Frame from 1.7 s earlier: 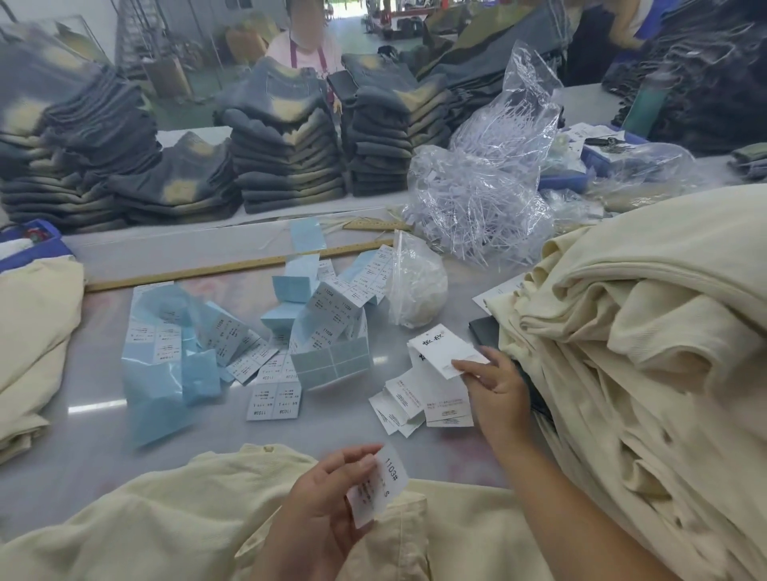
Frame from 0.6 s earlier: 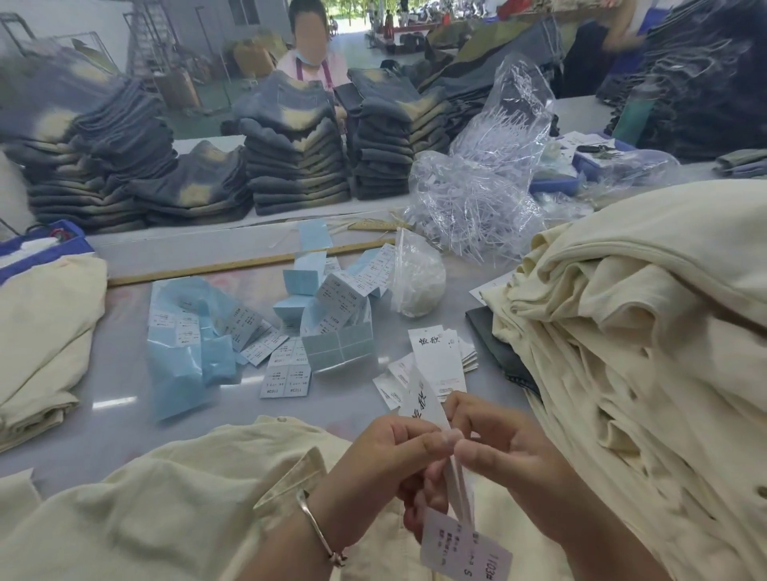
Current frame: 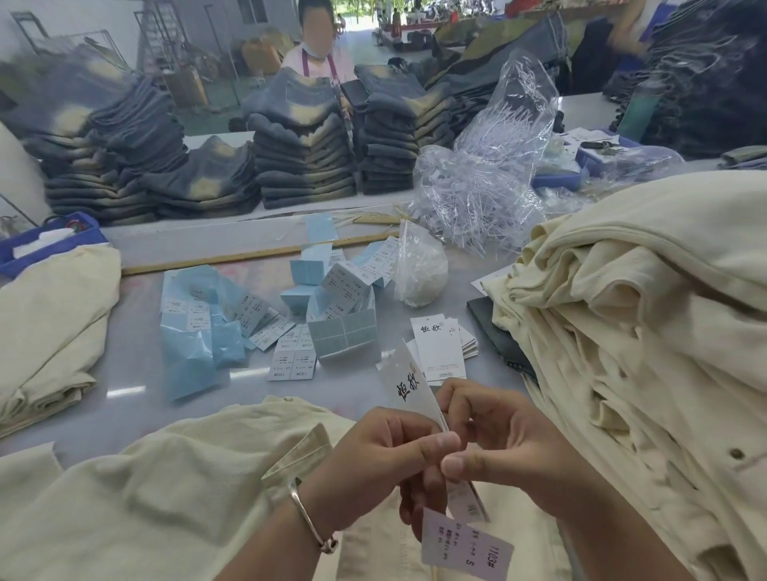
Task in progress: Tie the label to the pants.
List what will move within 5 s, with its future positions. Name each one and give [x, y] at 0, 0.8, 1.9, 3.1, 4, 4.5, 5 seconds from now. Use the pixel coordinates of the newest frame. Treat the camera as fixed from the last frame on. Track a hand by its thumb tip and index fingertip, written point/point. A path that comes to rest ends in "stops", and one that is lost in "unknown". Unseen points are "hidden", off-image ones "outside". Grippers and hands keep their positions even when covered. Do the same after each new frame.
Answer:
small white size sticker: [466, 549] [406, 502] [434, 489] [405, 434] [408, 388] [415, 385] [406, 397]
white branded hang tag: [431, 431] [396, 417] [425, 402] [449, 362] [411, 387] [417, 381] [408, 397]
white branded hang tag: [453, 461] [439, 363] hidden hidden hidden hidden hidden
left hand: [462, 434]/[452, 473] [382, 416]/[393, 449] [415, 408]/[416, 437] [395, 434]/[375, 391] [397, 415]/[377, 391] [399, 419]/[378, 398] [432, 421]/[391, 393]
right hand: [439, 464]/[465, 447] [451, 358]/[445, 343] [437, 395]/[453, 382] [461, 377]/[449, 369] [431, 386]/[405, 370] [427, 382]/[408, 367] [420, 385]/[402, 370]

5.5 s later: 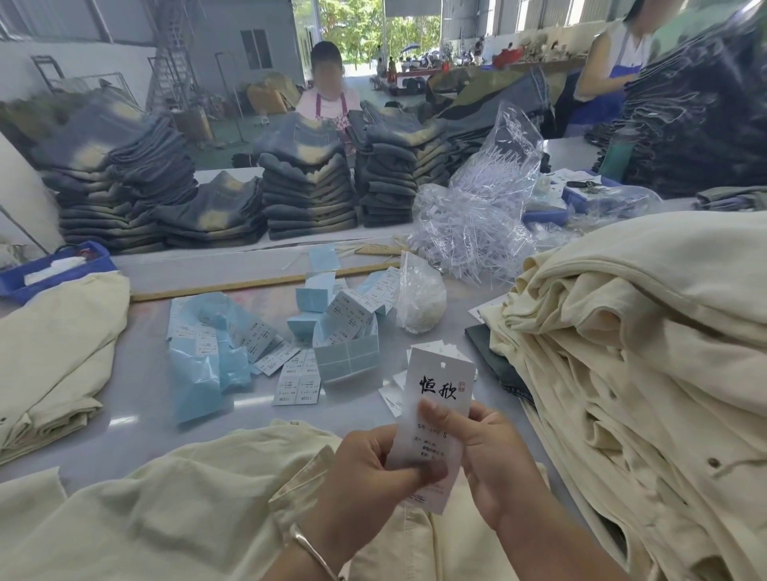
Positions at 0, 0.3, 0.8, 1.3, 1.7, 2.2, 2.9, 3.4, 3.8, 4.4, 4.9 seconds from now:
small white size sticker: [433, 436] [414, 437] [419, 416] [394, 435] [351, 404] [367, 373] [369, 376] [355, 362] [352, 407] [251, 429] [222, 457]
white branded hang tag: [430, 429] [415, 435] [416, 424] [394, 438] [351, 403] [367, 373] [369, 376] [356, 362] [354, 406] [252, 435] [221, 471]
thin white tag string: hidden hidden hidden hidden hidden hidden [429, 293] [405, 300] [375, 331] [295, 414] [273, 410]
left hand: [447, 470]/[440, 454] [449, 466]/[439, 452] [411, 435]/[425, 441] [407, 422]/[403, 423] [351, 387]/[358, 395] [369, 359]/[375, 364] [371, 361]/[378, 368] [363, 351]/[364, 347] [356, 392]/[368, 390] [252, 419]/[271, 417] [235, 464]/[231, 404]
right hand: [420, 410]/[415, 404] [397, 425]/[389, 419] [420, 387]/[403, 394] [395, 385]/[389, 419] [412, 331]/[393, 301] [436, 310]/[428, 300] [428, 287]/[429, 291] [405, 302]/[406, 303] [376, 401]/[375, 400] [295, 435]/[281, 416] [262, 394]/[254, 429]

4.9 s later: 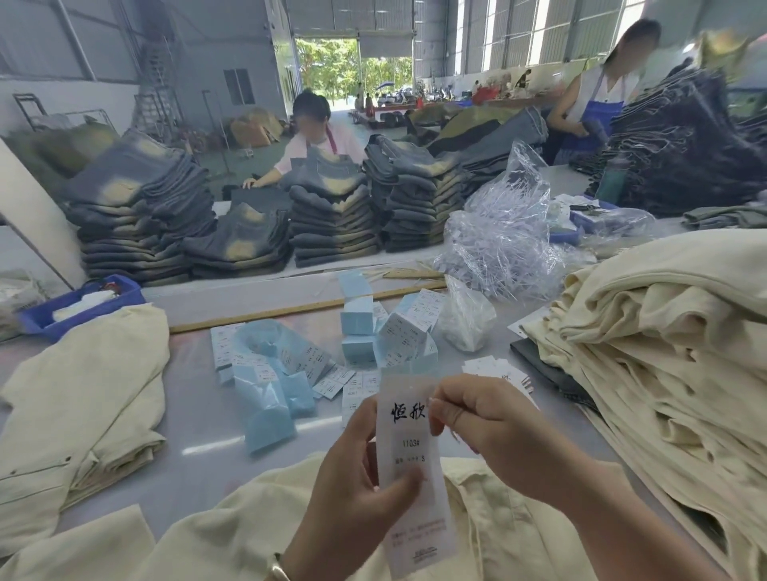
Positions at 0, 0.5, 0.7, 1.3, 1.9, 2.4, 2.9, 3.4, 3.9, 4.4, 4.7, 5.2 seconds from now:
small white size sticker: [411, 460] hidden hidden hidden hidden [542, 430] [542, 430] hidden hidden hidden hidden hidden
white branded hang tag: [413, 473] [412, 477] [415, 480] [443, 495] [641, 470] [538, 439] [539, 439] [538, 433] [537, 430] [532, 433] [525, 451] [519, 461]
thin white tag string: [447, 414] [427, 402] [433, 424] [467, 399] [472, 446] [475, 474] [487, 472] [493, 470] [500, 473] [511, 453] [507, 440] [500, 436]
cream pants: [360, 539] [360, 539] [360, 539] [360, 539] [395, 575] [403, 569] [407, 564] [402, 540] [427, 515] stops
left hand: [416, 467]/[422, 409] [380, 411]/[423, 416] [420, 423]/[426, 420] [466, 394]/[467, 402] [464, 479]/[450, 465] [465, 470]/[466, 477] [478, 474]/[471, 458] [457, 458]/[462, 461] [475, 448]/[480, 448] [495, 449]/[495, 438] [493, 435]/[499, 435] [492, 437]/[501, 434]
right hand: [427, 401]/[437, 432] [412, 419]/[426, 450] [415, 427]/[426, 454] [479, 419]/[460, 379] [578, 346]/[581, 350] [476, 486]/[480, 489] [476, 476]/[471, 467] [532, 469]/[521, 452] [514, 464]/[507, 463] [528, 447]/[536, 447] [511, 434]/[514, 429] [502, 434]/[499, 429]

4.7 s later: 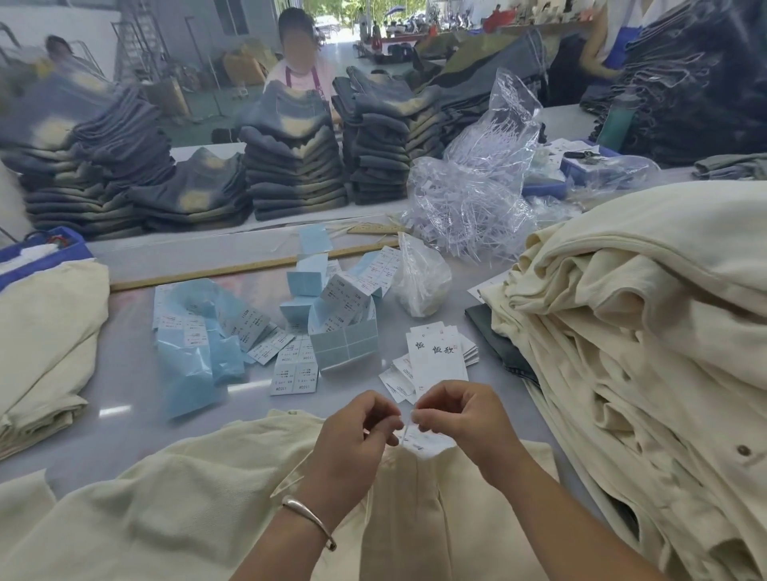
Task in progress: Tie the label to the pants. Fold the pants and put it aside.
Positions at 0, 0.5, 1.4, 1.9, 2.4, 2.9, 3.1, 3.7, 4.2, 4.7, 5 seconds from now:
white branded hang tag: [425, 438] [414, 451] [411, 460] [407, 459] [406, 451] [422, 447] [434, 443] [474, 432] [511, 421] [533, 412] [526, 412]
thin white tag string: [406, 426] [397, 422] [395, 429] [393, 435] hidden hidden hidden hidden hidden hidden hidden
cream pants: [300, 503] [300, 503] [300, 503] [300, 503] [269, 534] [194, 559] [150, 579] outside [258, 536] [270, 525] [279, 530]
left hand: [394, 420]/[397, 421] [389, 423]/[393, 422] [389, 431]/[392, 434] [393, 433]/[379, 420] [273, 482]/[262, 502] outside outside outside/[222, 520] outside/[438, 550] outside outside
right hand: [414, 420]/[415, 415] [401, 420]/[398, 415] [403, 425]/[395, 423] [395, 429]/[392, 428] [430, 398]/[422, 383] [349, 440]/[345, 434] [302, 373]/[299, 393] [262, 297]/[261, 342] [521, 389]/[491, 382] [418, 489]/[420, 437] [414, 485]/[424, 455]

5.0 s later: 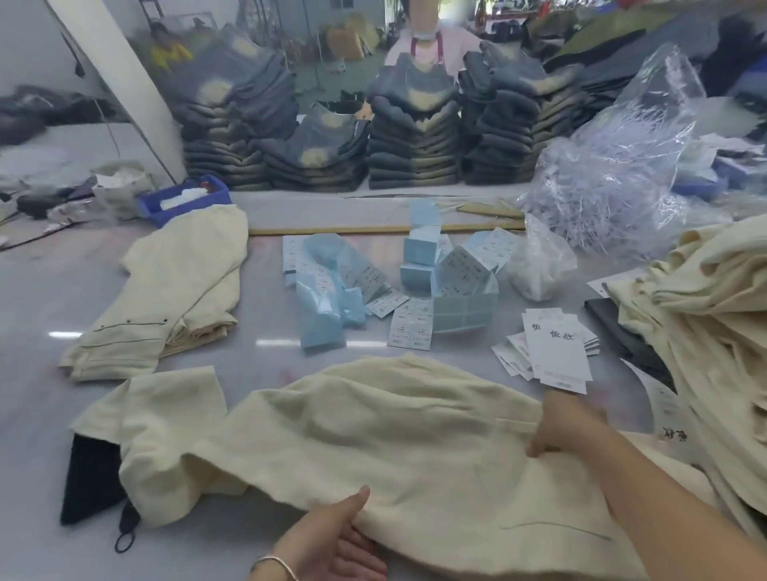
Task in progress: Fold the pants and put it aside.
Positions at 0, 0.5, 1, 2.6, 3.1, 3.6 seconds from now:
white branded hang tag: [663, 410] outside hidden hidden hidden hidden
cream pants: [413, 455] [440, 425] outside hidden outside outside
left hand: [374, 491]/[373, 561] [361, 398]/[386, 394] outside unknown
right hand: [532, 450]/[546, 426] [559, 388]/[575, 378] unknown

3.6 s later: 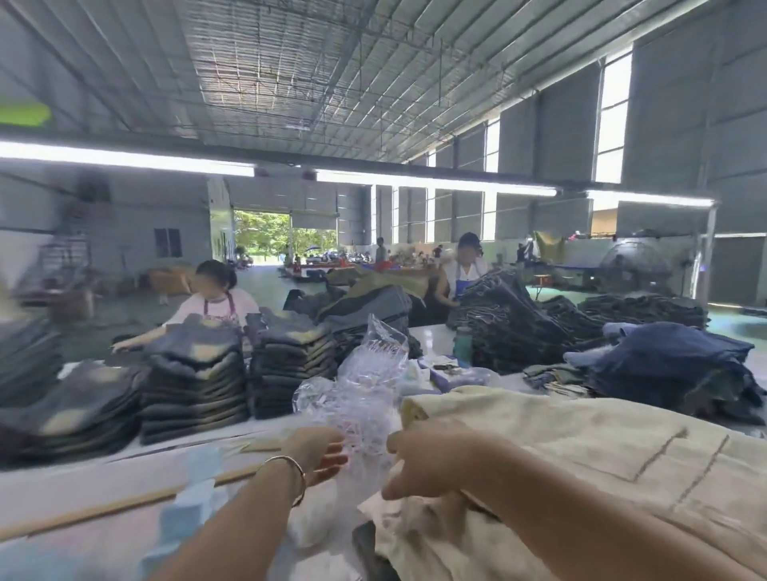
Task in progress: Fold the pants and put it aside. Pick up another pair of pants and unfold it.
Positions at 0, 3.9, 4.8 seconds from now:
left hand: [342, 438]/[345, 443] outside outside
right hand: [382, 484]/[399, 456] outside outside

